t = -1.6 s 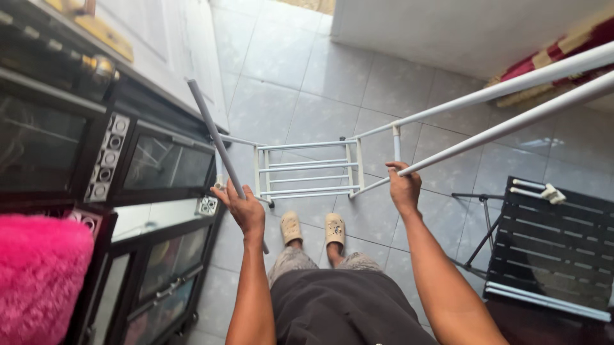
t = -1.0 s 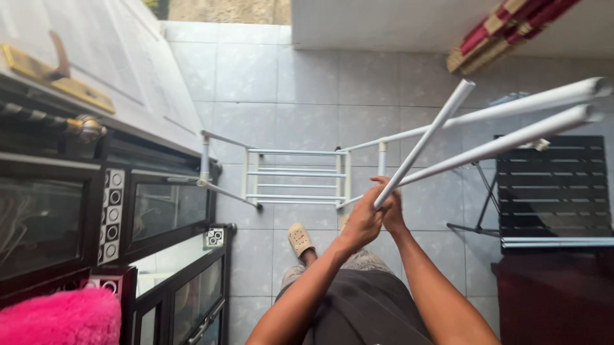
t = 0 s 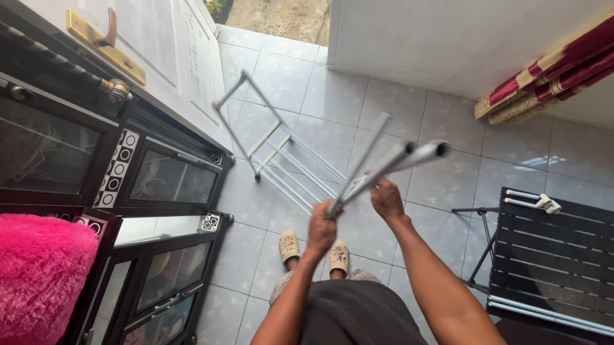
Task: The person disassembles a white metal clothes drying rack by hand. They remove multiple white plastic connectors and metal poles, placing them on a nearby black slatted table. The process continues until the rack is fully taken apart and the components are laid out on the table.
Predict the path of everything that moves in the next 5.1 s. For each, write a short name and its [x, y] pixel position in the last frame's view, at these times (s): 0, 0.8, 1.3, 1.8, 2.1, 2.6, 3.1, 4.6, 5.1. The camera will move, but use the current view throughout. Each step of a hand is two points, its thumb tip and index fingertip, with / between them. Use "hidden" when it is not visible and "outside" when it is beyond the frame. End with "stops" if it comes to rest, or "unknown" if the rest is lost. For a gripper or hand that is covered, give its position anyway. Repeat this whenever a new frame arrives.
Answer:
white metal drying rack frame: [288, 163] [289, 137] [285, 130] [278, 124] [280, 123] [285, 122] [288, 123] [290, 127] [293, 129]
white metal pole: [357, 168] [232, 199] [246, 199] [245, 154] [259, 162] [257, 157] [259, 158] [267, 156] [213, 182]
white metal pole: [369, 180] [292, 168] [293, 157] [326, 159] [347, 161] [343, 159] [335, 155] [359, 128] [244, 167]
white metal pole: [408, 161] [308, 174] [287, 145] stops
left hand: [339, 208]/[340, 203] [270, 204]/[271, 198] [276, 216]/[281, 212] [283, 191]/[283, 180] [284, 188]/[286, 183] [283, 184]/[285, 178] [285, 183]/[287, 178] [287, 188]/[288, 179] [265, 213]/[274, 192]
right hand: [368, 181]/[369, 177] [320, 188]/[326, 183] [304, 222]/[305, 208] [270, 171]/[271, 180] [267, 171]/[270, 182] [276, 182]/[281, 175] [276, 179]/[279, 170] [267, 152]/[277, 171] [290, 213]/[290, 225]

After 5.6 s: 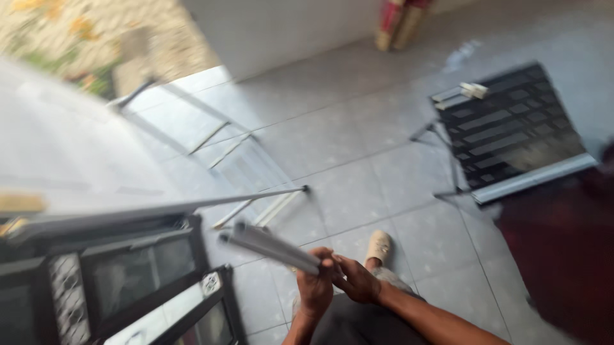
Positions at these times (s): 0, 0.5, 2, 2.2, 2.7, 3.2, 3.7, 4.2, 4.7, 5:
white metal pole: [273, 254] [469, 172] [550, 197] [552, 196] [508, 148] stops
white metal pole: [280, 249] [469, 181] [552, 201] [554, 200] [510, 152] stops
white metal pole: [144, 213] [144, 213] [144, 213] [144, 213] [144, 213] [144, 213] [144, 213] [144, 213] [185, 188] [194, 186]
left hand: [329, 260]/[331, 253] [466, 208]/[458, 211] [505, 218]/[498, 210] [503, 217]/[501, 208] [472, 215]/[473, 208] [435, 218]/[435, 216] [341, 227]/[340, 219] [262, 228]/[236, 211] [271, 174]/[279, 179] [258, 174]/[265, 176]
right hand: [329, 271]/[318, 260] [425, 242]/[418, 241] [491, 231]/[503, 240] [490, 232]/[502, 241] [480, 240]/[493, 241] [438, 228]/[437, 219] [347, 230]/[343, 223] [283, 216]/[279, 194] [284, 192]/[286, 192] [283, 197]/[279, 194]

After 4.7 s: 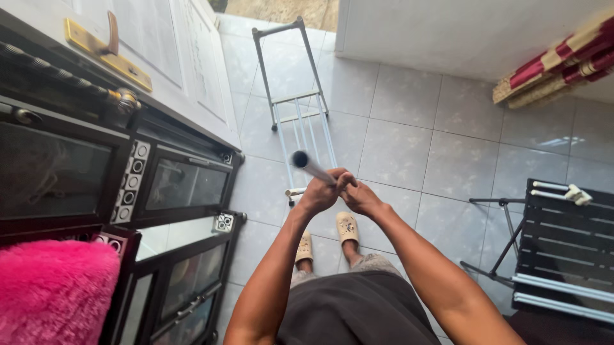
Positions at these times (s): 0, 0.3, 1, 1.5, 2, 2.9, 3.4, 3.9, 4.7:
white metal drying rack frame: [301, 120] [306, 120] [307, 121] [305, 127] [305, 124] [305, 123] [295, 132] stops
white metal pole: [317, 172] [327, 174] [326, 198] [327, 195] [328, 195] [317, 108] [362, 98] [484, 188] [570, 321]
left hand: [353, 175]/[353, 182] [342, 168]/[344, 172] [344, 198]/[345, 182] [347, 197]/[349, 180] [344, 194]/[347, 180] [347, 187]/[339, 181] [351, 200]/[345, 196] [379, 231]/[373, 226] [447, 295]/[453, 284]
right hand: [340, 188]/[341, 188] [339, 194]/[337, 188] [343, 197]/[337, 188] [343, 196]/[338, 188] [342, 195]/[336, 187] [341, 193]/[337, 191] [346, 196]/[343, 176] [398, 217]/[399, 208] [467, 309]/[470, 307]

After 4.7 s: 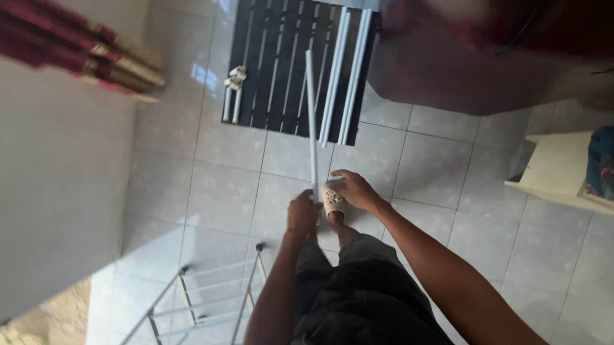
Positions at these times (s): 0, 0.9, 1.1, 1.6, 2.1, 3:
white metal pole: [332, 77] [332, 77] [332, 77] [343, 72] [346, 65] [329, 61]
white metal pole: [337, 80] [337, 80] [337, 80] [347, 74] [351, 64] [333, 62]
white metal pole: [313, 134] [336, 46] [336, 43] [339, 46] [341, 47] [325, 59]
left hand: [321, 204]/[312, 191] [331, 123]/[325, 114] [335, 118]/[327, 109] [335, 112]/[331, 99] [335, 116]/[333, 99] [322, 136]/[318, 127]
right hand: [331, 186]/[331, 175] [337, 150]/[335, 154] [340, 148]/[339, 151] [340, 144]/[344, 148] [342, 137]/[360, 129] [320, 152]/[329, 139]

